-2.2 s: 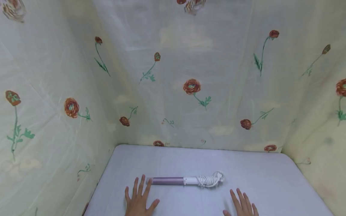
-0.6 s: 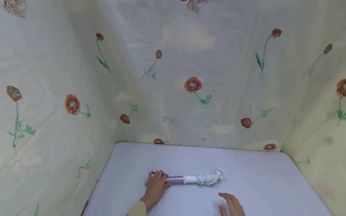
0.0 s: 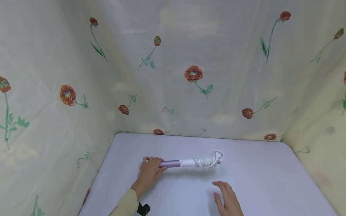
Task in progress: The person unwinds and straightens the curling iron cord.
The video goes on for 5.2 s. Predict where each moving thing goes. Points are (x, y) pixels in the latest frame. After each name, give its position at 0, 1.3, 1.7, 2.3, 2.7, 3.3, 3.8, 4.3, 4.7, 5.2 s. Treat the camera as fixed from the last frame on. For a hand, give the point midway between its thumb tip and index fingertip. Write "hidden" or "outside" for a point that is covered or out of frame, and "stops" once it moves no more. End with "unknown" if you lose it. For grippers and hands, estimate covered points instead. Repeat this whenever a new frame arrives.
purple and white curling iron with cord: (183, 163) (182, 155) (181, 153) (180, 153) (181, 153) (185, 155) (180, 150) (179, 152) (179, 155) (180, 158)
left hand: (172, 160) (172, 153) (172, 151) (171, 151) (171, 151) (175, 153) (171, 149) (170, 149) (169, 152) (171, 153)
right hand: (217, 182) (214, 156) (221, 143) (223, 138) (217, 149) (213, 156) (212, 159) (208, 166) (211, 165) unknown

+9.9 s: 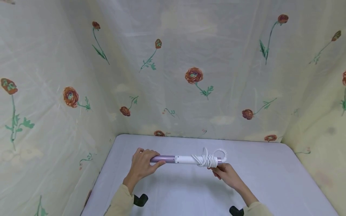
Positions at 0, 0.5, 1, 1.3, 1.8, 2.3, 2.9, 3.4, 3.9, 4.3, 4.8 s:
right hand: (215, 165) (221, 156) (224, 150) (225, 147) (225, 151) (227, 163) (217, 173) (207, 176) (204, 176) (204, 175) (205, 171)

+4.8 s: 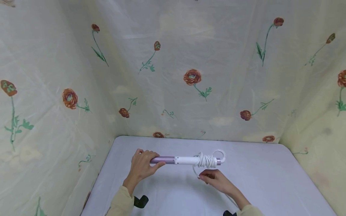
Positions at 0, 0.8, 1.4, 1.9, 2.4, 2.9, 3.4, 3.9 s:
right hand: (204, 172) (216, 163) (216, 157) (220, 153) (221, 150) (222, 148) (220, 149) (218, 154)

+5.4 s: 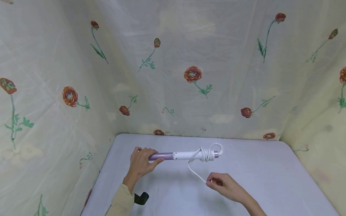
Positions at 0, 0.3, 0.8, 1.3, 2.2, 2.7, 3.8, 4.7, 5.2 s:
purple and white curling iron with cord: (177, 156) (177, 155) (177, 157) (178, 159) (178, 164) (178, 163) (177, 157) stops
right hand: (211, 179) (210, 179) (211, 170) (215, 162) (221, 148) (220, 146) (217, 181) (207, 151) (208, 158)

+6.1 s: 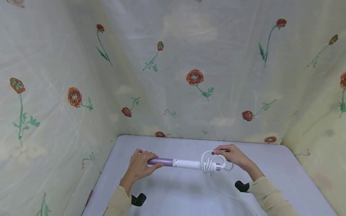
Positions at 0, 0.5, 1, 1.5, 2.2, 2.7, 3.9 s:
right hand: (218, 150) (218, 146) (217, 148) (219, 161) (208, 177) (203, 177) unknown

